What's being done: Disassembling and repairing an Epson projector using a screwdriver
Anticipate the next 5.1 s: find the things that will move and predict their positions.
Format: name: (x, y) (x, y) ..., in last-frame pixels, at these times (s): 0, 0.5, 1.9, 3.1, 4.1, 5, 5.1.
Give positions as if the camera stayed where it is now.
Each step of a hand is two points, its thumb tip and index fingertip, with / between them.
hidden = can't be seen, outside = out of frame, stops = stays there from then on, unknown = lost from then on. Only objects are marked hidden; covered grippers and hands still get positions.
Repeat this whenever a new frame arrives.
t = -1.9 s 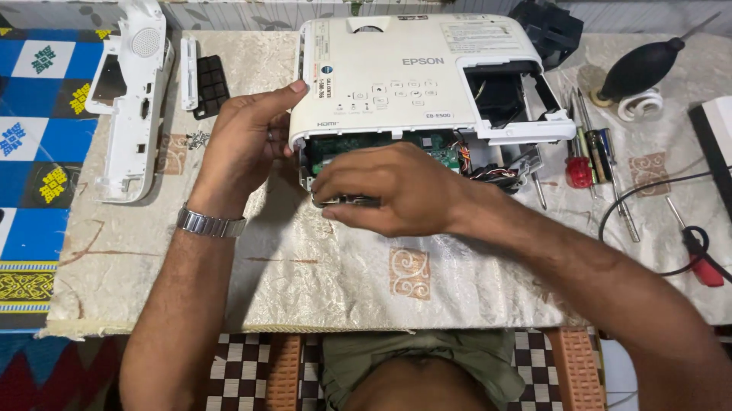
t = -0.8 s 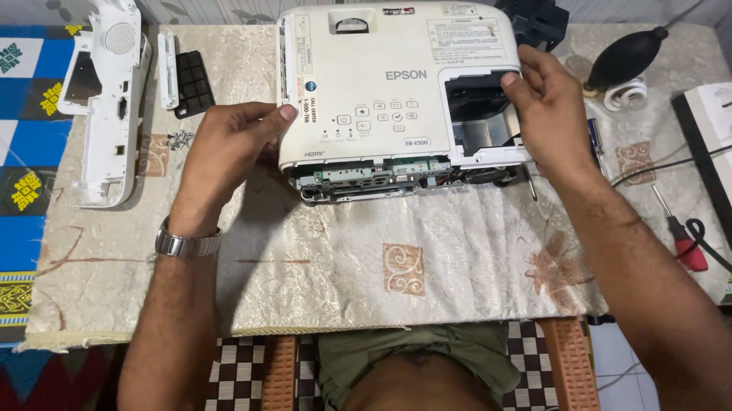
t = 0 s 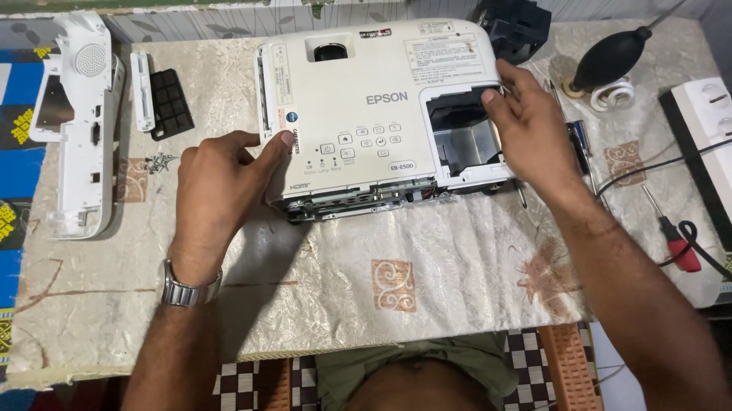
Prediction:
white Epson projector: (383, 116) (389, 115) (392, 105) (393, 112) (372, 105) (366, 108) (365, 106)
left hand: (288, 135)/(264, 157) (295, 120)/(274, 104) (336, 151)/(283, 86) (328, 140)/(296, 85) (289, 150)/(212, 81) (283, 147)/(215, 83) (283, 146)/(211, 83)
right hand: (488, 95)/(498, 61) (508, 76)/(499, 71) (493, 102)/(505, 75) (494, 87)/(486, 92) (516, 132)/(519, 97) (501, 122)/(496, 97) (501, 120)/(493, 95)

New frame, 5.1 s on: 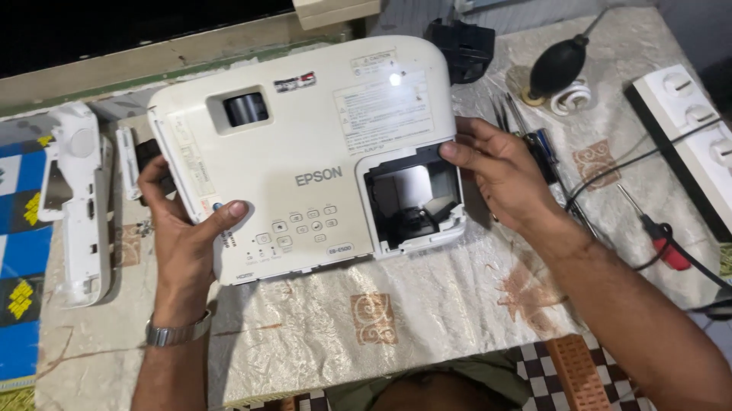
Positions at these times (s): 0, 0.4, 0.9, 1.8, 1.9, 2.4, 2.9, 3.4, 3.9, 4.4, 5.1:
white Epson projector: (313, 158) (318, 162) (309, 177) (319, 184) (315, 183) (325, 156) (306, 205) (315, 208) (314, 152) (324, 184) (329, 172)
left hand: (243, 206)/(172, 159) (244, 202)/(176, 157) (157, 189)/(164, 143) (196, 208)/(202, 158) (193, 213)/(190, 153) (229, 256)/(139, 156) (218, 264)/(159, 216) (222, 265)/(163, 216) (211, 244)/(125, 132) (209, 165)/(224, 158) (225, 149)/(239, 150)
right hand: (445, 152)/(439, 126) (441, 106)/(422, 101) (449, 97)/(434, 89) (490, 88)/(468, 71) (492, 89)/(474, 67) (506, 128)/(490, 68) (528, 166)/(504, 83) (519, 174)/(503, 94) (505, 147)/(488, 66) (421, 91)/(403, 106) (416, 88)/(411, 100)

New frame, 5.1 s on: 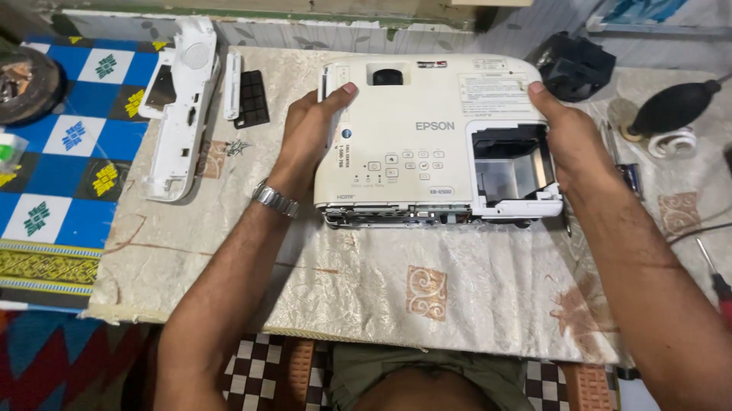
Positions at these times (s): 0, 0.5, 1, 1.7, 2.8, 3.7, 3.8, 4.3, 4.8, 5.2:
long white plastic rear panel: (183, 110) (183, 110) (183, 110) (183, 110) (126, 82) (401, 107) (443, 102) (541, 149) (451, 254) (442, 233)
left hand: (351, 89)/(353, 97) (343, 79)/(306, 65) (378, 129)/(356, 83) (331, 114)/(325, 83) (131, 140)/(122, 130) (340, 198)/(335, 160) (377, 215)/(370, 173) (404, 278)/(402, 242) (345, 270)/(364, 237) (356, 242)/(349, 220)
right hand: (532, 87)/(516, 99) (546, 93)/(540, 92) (530, 123)/(551, 95) (543, 126)/(539, 98) (583, 128)/(572, 100) (507, 172)/(498, 114) (482, 189)/(476, 126) (486, 248)/(478, 202) (531, 273)/(547, 225) (527, 255)/(556, 221)

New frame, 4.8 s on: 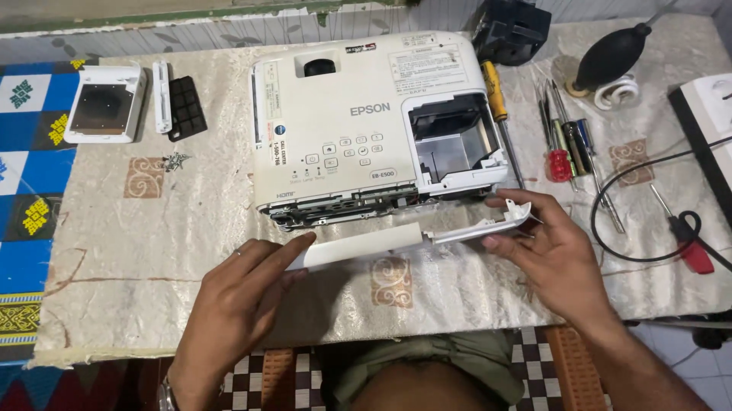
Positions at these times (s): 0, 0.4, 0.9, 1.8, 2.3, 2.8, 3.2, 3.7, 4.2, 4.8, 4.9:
long white plastic rear panel: (406, 237) (396, 216) (397, 209) (395, 200) (382, 205) (384, 201) (384, 198) stops
left hand: (294, 271)/(307, 234) (301, 241)/(288, 220) (305, 229)/(291, 218) (319, 217)/(294, 207) (302, 232)/(270, 202) (291, 236)/(236, 180) (297, 234)/(266, 174) (298, 225)/(273, 171) (340, 213)/(332, 164) stops
right hand: (488, 245)/(498, 193) (485, 227)/(510, 189) (485, 220)/(507, 186) (483, 211)/(505, 169) (477, 212)/(495, 155) (479, 209)/(501, 143) (473, 207)/(493, 147) (478, 213)/(488, 155) (476, 211)/(483, 156) (471, 204)/(473, 159) (472, 205)/(476, 157)

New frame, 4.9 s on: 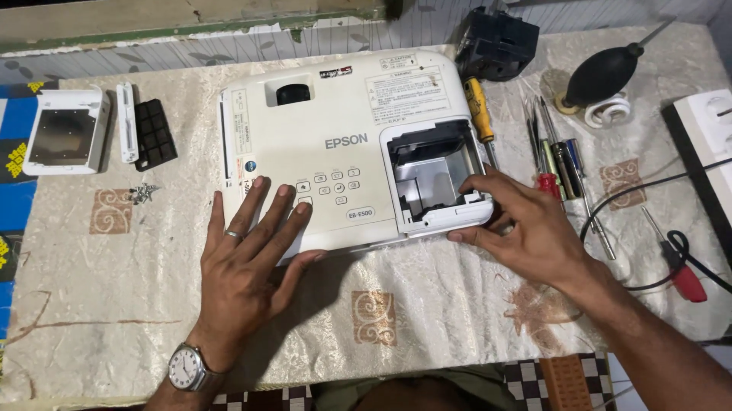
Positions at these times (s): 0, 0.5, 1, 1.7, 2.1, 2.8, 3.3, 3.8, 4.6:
yellow-handled screwdriver: (485, 135) (485, 135) (485, 135) (485, 135) (485, 135) (505, 128) (520, 125) (543, 123) (606, 88)
left hand: (317, 251)/(306, 208) (279, 281)/(252, 200) (274, 273)/(251, 203) (279, 278)/(256, 203) (235, 233)/(197, 150) (76, 167)/(72, 150) (141, 193)/(150, 183) (143, 187)/(142, 183) (330, 182)/(337, 164)
right hand: (458, 238)/(462, 185) (455, 242)/(465, 182) (456, 238)/(469, 185) (457, 250)/(465, 171) (510, 151)/(512, 147) (518, 152)/(520, 140) (514, 140)/(515, 136) (545, 137)/(545, 137) (599, 95)/(581, 85)

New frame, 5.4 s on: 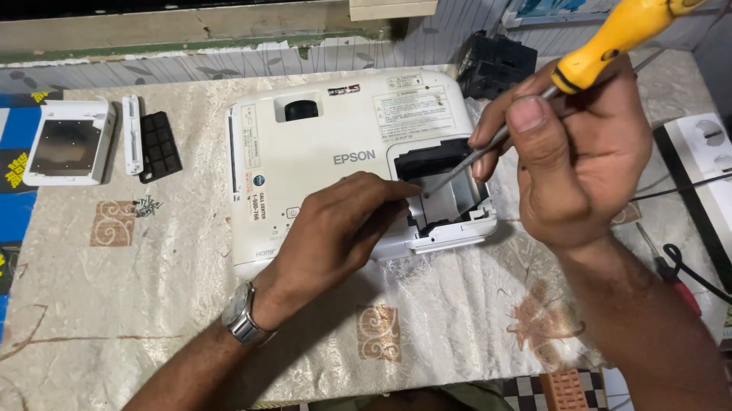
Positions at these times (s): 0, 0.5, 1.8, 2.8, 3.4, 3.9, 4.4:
yellow-handled screwdriver: (560, 85) (566, 97) (530, 106) (570, 80) (492, 152) (480, 155) (469, 155)
small screw: hidden (414, 200) (415, 200) (448, 196) (436, 239) stops
left hand: (400, 212)/(416, 192) (408, 211)/(424, 185) (409, 211)/(419, 176) (443, 271)/(418, 222) (439, 249)/(420, 233) stops
right hand: (520, 104)/(530, 92) (520, 115)/(522, 89) (488, 133)/(489, 105) (526, 96)/(532, 79) (451, 186)/(449, 177) (445, 191)/(441, 181) (439, 196)/(433, 182)

